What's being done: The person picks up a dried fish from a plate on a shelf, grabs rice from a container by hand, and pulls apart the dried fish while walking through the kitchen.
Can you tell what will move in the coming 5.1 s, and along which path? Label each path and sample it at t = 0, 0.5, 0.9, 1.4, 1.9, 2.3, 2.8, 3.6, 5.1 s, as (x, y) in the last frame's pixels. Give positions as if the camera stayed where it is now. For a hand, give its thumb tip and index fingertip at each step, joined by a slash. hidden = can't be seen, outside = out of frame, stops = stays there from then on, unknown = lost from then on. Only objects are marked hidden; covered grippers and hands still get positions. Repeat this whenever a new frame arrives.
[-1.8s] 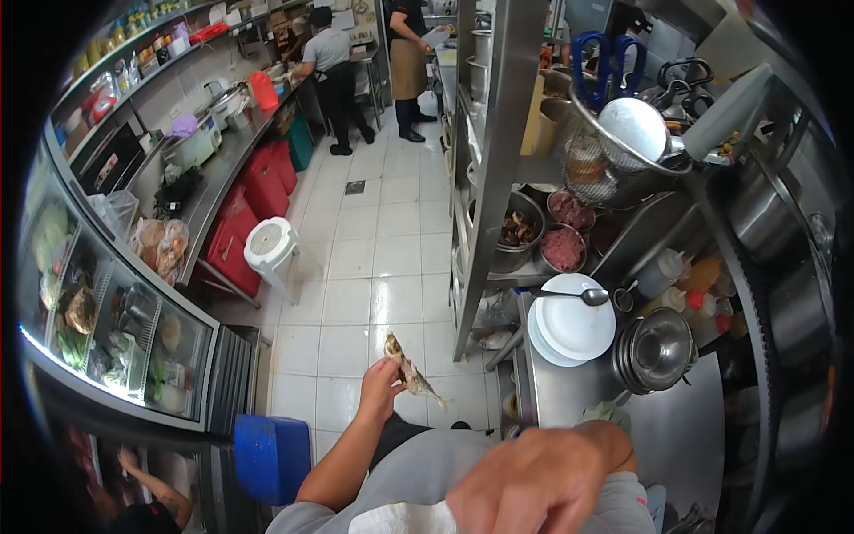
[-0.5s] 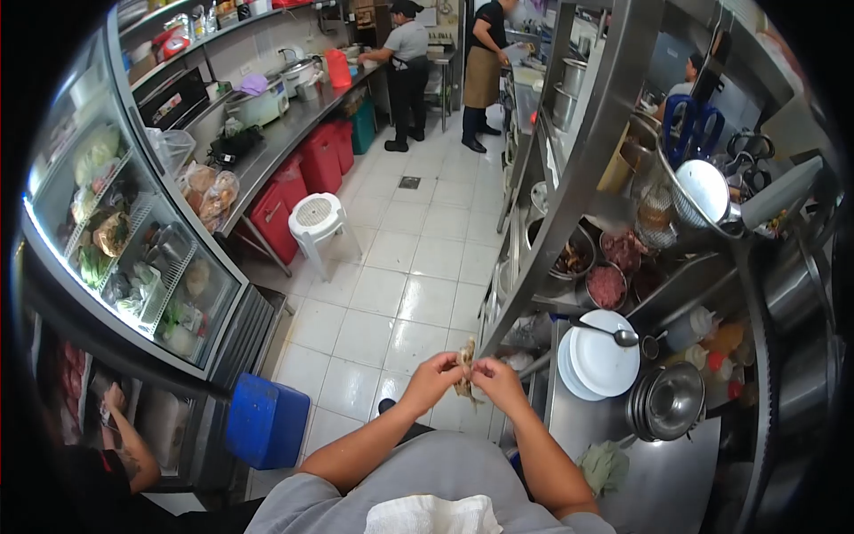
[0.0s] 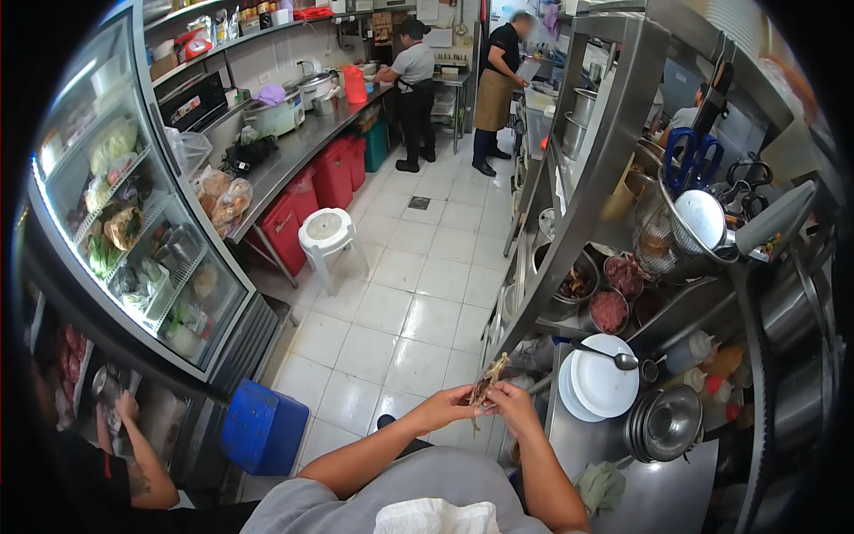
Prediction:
small dried fish: (486, 383) (481, 381) (484, 389) (481, 390) (482, 391) (477, 393) (477, 395) (469, 387) (316, 418)
left hand: (480, 407)/(486, 384) (472, 407)/(479, 390) (472, 417)/(480, 400) (472, 419)/(479, 402) (471, 416)/(477, 399) (466, 420)/(473, 406) (464, 420)/(470, 406) (466, 411)/(472, 397) (323, 421)/(316, 426)
right hand: (489, 387)/(484, 389) (486, 389)/(481, 385) (484, 395)/(482, 397) (484, 399)/(482, 398) (481, 404)/(478, 398) (475, 409)/(472, 400) (474, 408)/(472, 403) (474, 399)/(475, 394) (351, 242)/(350, 230)

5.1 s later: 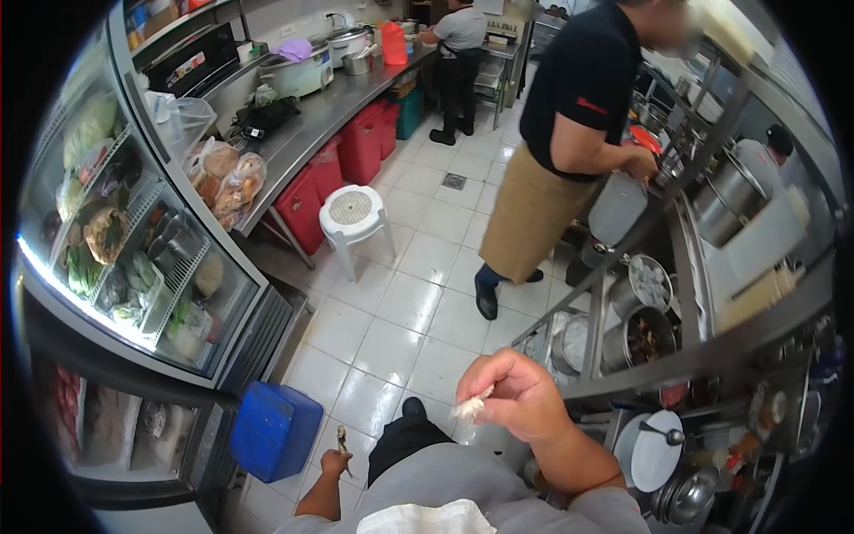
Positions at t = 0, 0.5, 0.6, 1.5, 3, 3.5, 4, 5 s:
small dried fish: (343, 449) (340, 343) (343, 344) (335, 305) (397, 121) (407, 113) (430, 100) (456, 103)
left hand: (352, 453)/(343, 456) (347, 351)/(339, 353) (349, 352)/(342, 353) (340, 306)/(335, 314) (401, 124)/(396, 126) (410, 115)/(405, 117) (434, 101)/(430, 103) (461, 101)/(459, 106)
right hand: (479, 409)/(476, 386) (385, 248)/(350, 239) (394, 180)/(381, 167) (408, 185)/(408, 191) (484, 109)/(482, 113) (497, 130)/(500, 133) (500, 106)/(500, 108) (502, 104)/(505, 107)

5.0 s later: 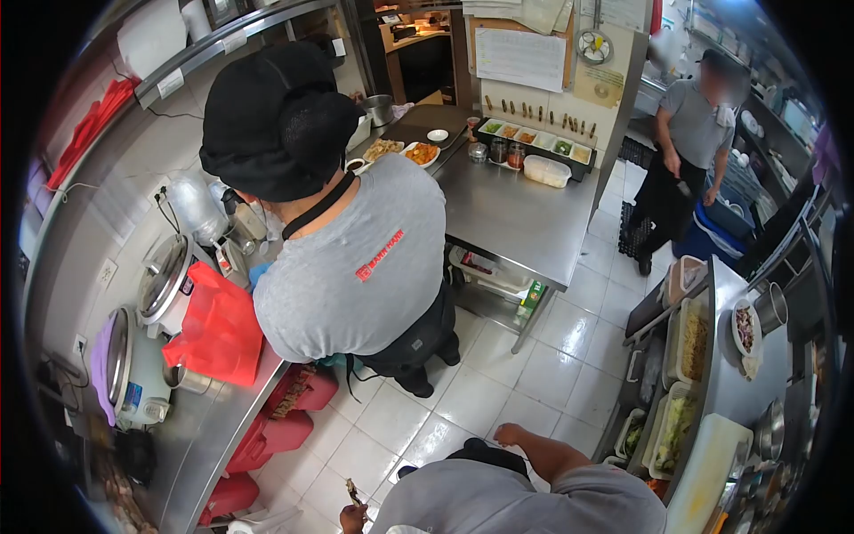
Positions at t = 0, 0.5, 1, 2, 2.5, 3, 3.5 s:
small dried fish: (355, 498) (366, 510) (381, 515) (384, 513) (385, 513) (387, 512) (381, 507)
left hand: (363, 501)/(361, 506) (382, 520)/(378, 518) (388, 517)/(384, 519) (391, 515)/(389, 521) (390, 516)/(390, 522) (398, 518)/(399, 525) (388, 509)/(387, 515)

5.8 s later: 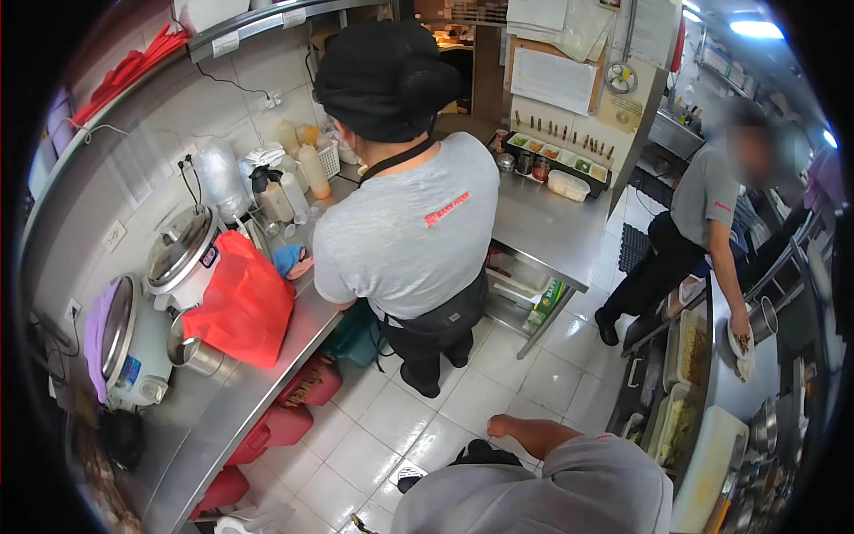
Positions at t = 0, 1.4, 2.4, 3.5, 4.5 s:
small dried fish: hidden (387, 459) (411, 460) (417, 468) (415, 470)

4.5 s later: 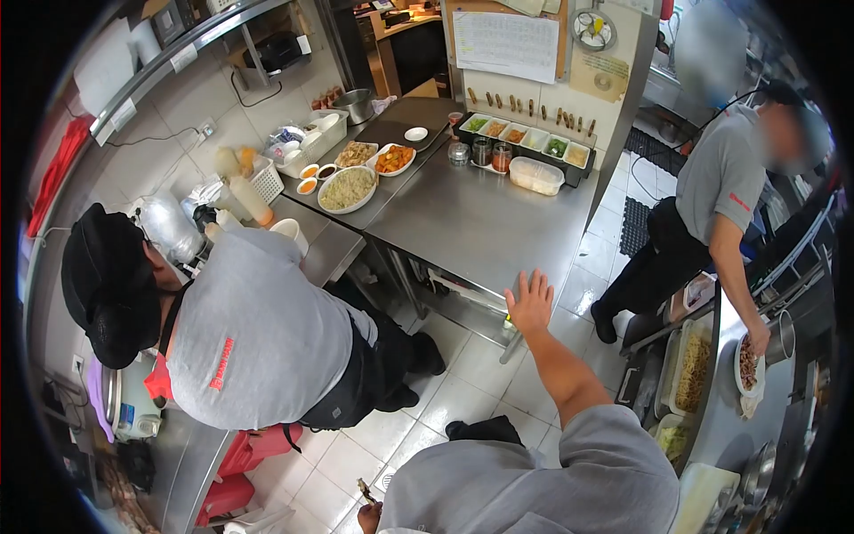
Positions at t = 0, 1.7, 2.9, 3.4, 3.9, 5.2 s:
small dried fish: (368, 497) (369, 493) (369, 492) (337, 482) (292, 481) (214, 531)
left hand: (380, 500)/(377, 505) (377, 492)/(375, 494) (374, 491)/(371, 491) (348, 486)/(346, 486) (292, 487)/(296, 479) outside/(224, 527)
right hand: (509, 288)/(526, 268) (509, 288)/(526, 269) (509, 289)/(526, 268) (493, 299)/(500, 282) (331, 466)/(326, 459) (220, 533)/(213, 531)

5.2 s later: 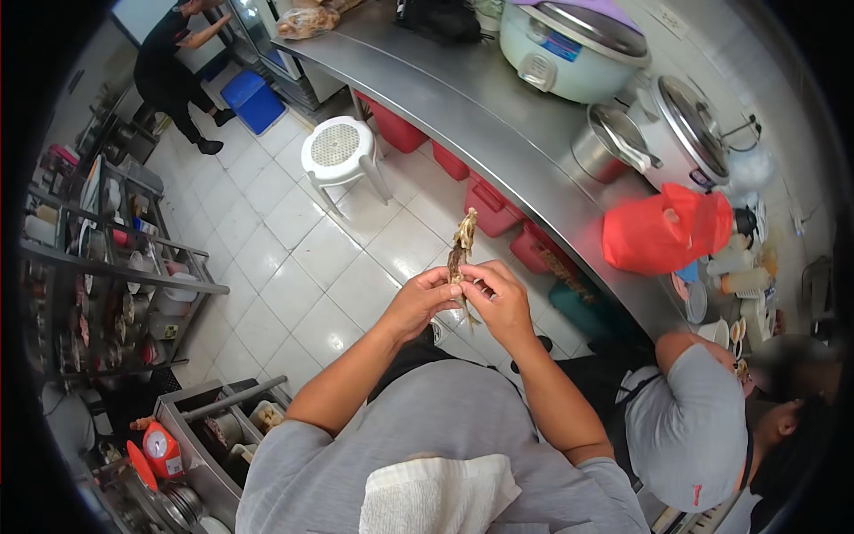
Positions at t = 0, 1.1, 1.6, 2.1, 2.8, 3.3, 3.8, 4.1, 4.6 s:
small dried fish: (460, 256) (235, 275) (181, 310) (163, 266) (141, 210) (123, 186) (124, 175) (110, 170) (91, 188)
left hand: (457, 283)/(466, 272) (243, 276)/(250, 270) (182, 312)/(187, 305) (164, 267)/(169, 264) (142, 210)/(147, 210) (123, 186)/(127, 184) (123, 176)/(126, 176) (110, 170)/(112, 170) (91, 188)/(94, 186)
right hand: (467, 283)/(466, 265) (245, 272)/(240, 269) (163, 276)/(162, 279) (88, 165)/(85, 174) (115, 141)/(114, 147) (122, 158)/(123, 161) (130, 145)/(131, 149) (126, 139)/(126, 142) (104, 163)/(104, 165)

